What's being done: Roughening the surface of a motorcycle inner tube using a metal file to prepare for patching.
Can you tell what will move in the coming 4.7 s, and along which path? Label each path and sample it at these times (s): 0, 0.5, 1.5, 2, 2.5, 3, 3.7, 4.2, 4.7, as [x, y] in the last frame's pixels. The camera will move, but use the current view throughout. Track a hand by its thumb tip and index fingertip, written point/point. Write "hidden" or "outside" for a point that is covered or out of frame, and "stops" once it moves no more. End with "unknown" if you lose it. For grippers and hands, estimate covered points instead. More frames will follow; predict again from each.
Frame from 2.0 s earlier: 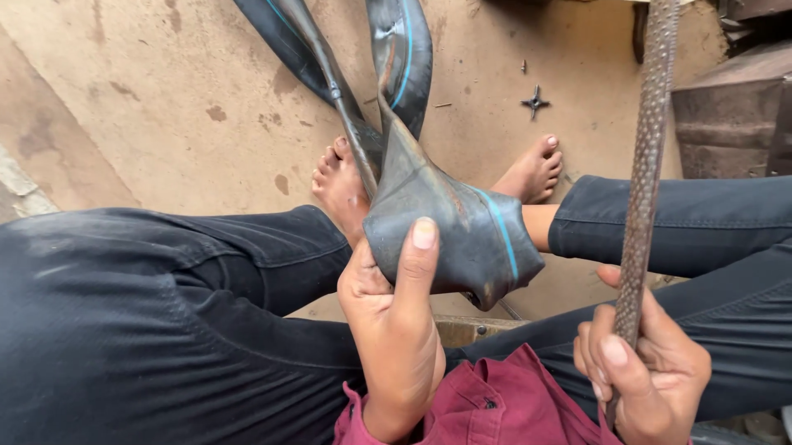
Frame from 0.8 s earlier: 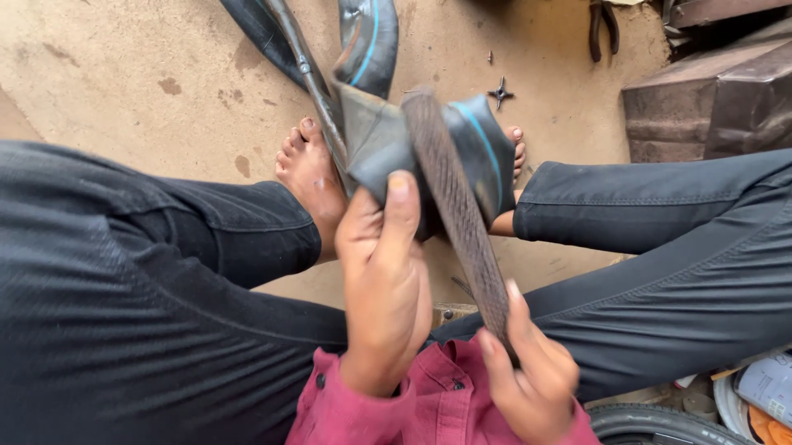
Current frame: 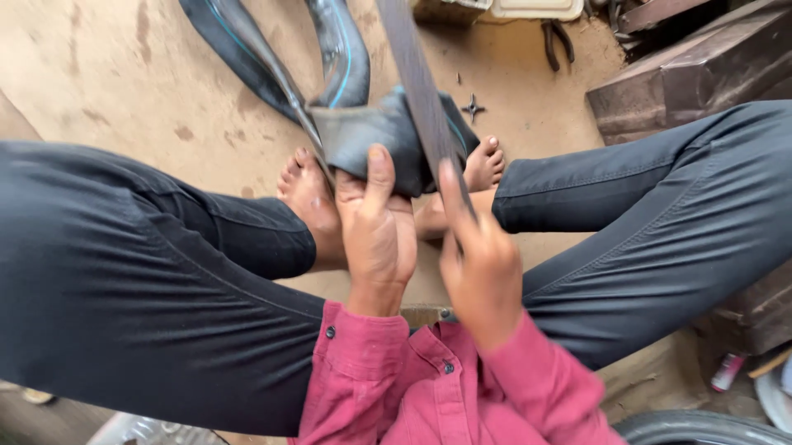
black rubber inner tube with blue stripe: [359, 129] [344, 120] [366, 138] [391, 139] [371, 146] [361, 149] [354, 148] [359, 152] [393, 154]
long metal file: [423, 105] [383, 117] [459, 79] [503, 111] [628, 109] [473, 206] [448, 204] [440, 182] [455, 92]
left hand: [375, 154]/[369, 125] [356, 149]/[352, 127] [388, 167]/[361, 131] [449, 194]/[404, 129] [435, 184]/[408, 150] [411, 174]/[380, 140] [408, 172]/[385, 141] [412, 180]/[391, 152] [441, 187]/[427, 157]
right hand: [453, 230]/[449, 168] [438, 259]/[418, 198] [452, 183]/[464, 133] [468, 181]/[488, 163] [573, 171]/[577, 153] [504, 308]/[493, 291] [509, 301]/[495, 256] [502, 274]/[496, 235] [498, 209]/[488, 173]

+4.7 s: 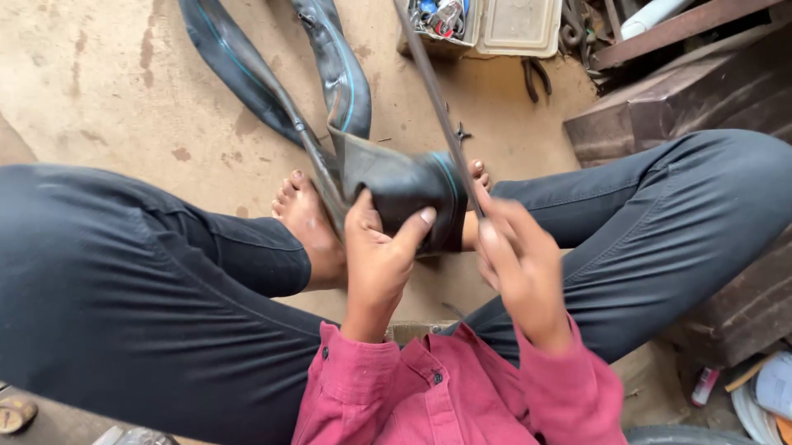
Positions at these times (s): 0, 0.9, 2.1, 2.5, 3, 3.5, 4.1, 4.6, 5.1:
black rubber inner tube with blue stripe: [384, 173] [348, 169] [358, 167] [361, 177] [361, 169] [379, 181] [377, 178] [370, 170] [365, 178]
long metal file: [443, 117] [418, 222] [434, 205] [391, 139] [434, 208] [506, 160] [489, 220] [446, 209] [452, 232]
left hand: [429, 206]/[416, 177] [397, 201]/[384, 179] [400, 206]/[382, 180] [414, 217]/[409, 206] [419, 216]/[413, 198] [425, 217]/[416, 196] [413, 204]/[412, 187] [420, 211]/[411, 206] [421, 213]/[418, 206]
right hand: [482, 228]/[472, 194] [468, 307]/[463, 274] [485, 311]/[476, 275] [449, 249]/[444, 215] [482, 297]/[478, 266] [535, 264]/[528, 220] [514, 320]/[518, 283] [483, 298]/[485, 267] [496, 321]/[500, 286]

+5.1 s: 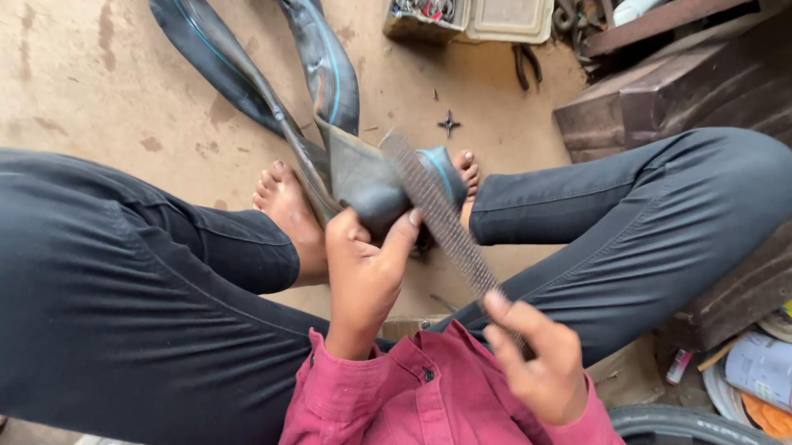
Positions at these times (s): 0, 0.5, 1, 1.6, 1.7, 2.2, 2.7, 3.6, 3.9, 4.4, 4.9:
black rubber inner tube with blue stripe: [364, 176] [389, 181] [374, 178] [372, 188] [383, 192] [383, 184] [393, 185] [347, 203] [384, 191] [392, 188] [399, 203]
long metal file: [452, 232] [470, 154] [414, 122] [407, 121] [435, 153] [419, 127] [441, 170] [422, 245] [440, 194] [426, 135] [411, 162]
left hand: [422, 214]/[418, 207] [432, 221]/[422, 224] [420, 210]/[418, 199] [409, 230]/[385, 241] [425, 227]/[416, 220] [432, 238]/[406, 258] [442, 237]/[420, 244] [403, 239]/[390, 243] [428, 229]/[422, 224] [446, 238]/[428, 247] [450, 252]/[427, 267]
right hand: [495, 324]/[500, 289] [514, 269]/[498, 232] [458, 240]/[454, 203] [460, 235]/[450, 199] [483, 243]/[458, 211] [460, 245]/[456, 210] [480, 278]/[478, 242] [531, 336]/[489, 299] [468, 275]/[459, 236] [489, 248]/[471, 215] [467, 279]/[460, 241]

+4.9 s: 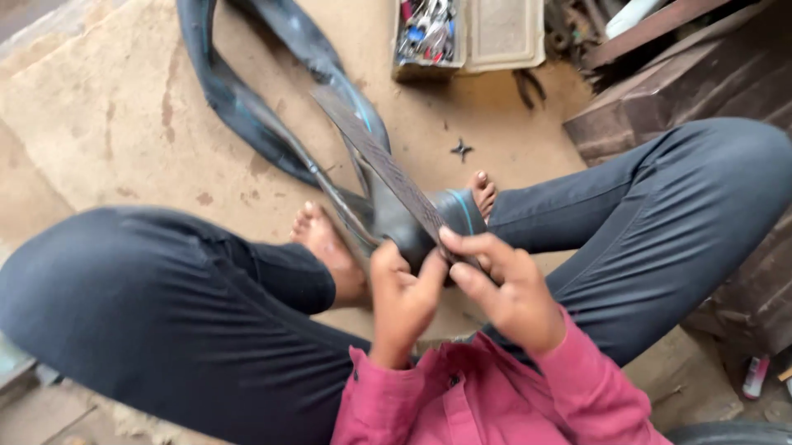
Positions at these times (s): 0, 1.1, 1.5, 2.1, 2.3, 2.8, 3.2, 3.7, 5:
black rubber inner tube with blue stripe: [394, 216] [389, 209] [380, 212] [377, 226] [382, 227] [396, 226] [372, 212] [212, 84] [307, 79]
long metal file: [396, 179] [427, 173] [531, 231] [531, 222] [534, 217] [537, 215] hidden hidden [438, 147]
left hand: [446, 254]/[426, 270] [448, 246]/[421, 262] [414, 242]/[412, 225] [419, 253]/[410, 247] [414, 259]/[412, 252] [423, 272]/[426, 261] [388, 247]/[383, 224] [371, 137]/[365, 130] [360, 88]/[349, 73]
right hand: [463, 276]/[451, 242] [489, 245]/[470, 231] [593, 304]/[561, 265] [571, 322]/[563, 268] [579, 318]/[566, 265] [583, 311]/[568, 258] [749, 276]/[735, 205] outside [489, 189]/[496, 206]

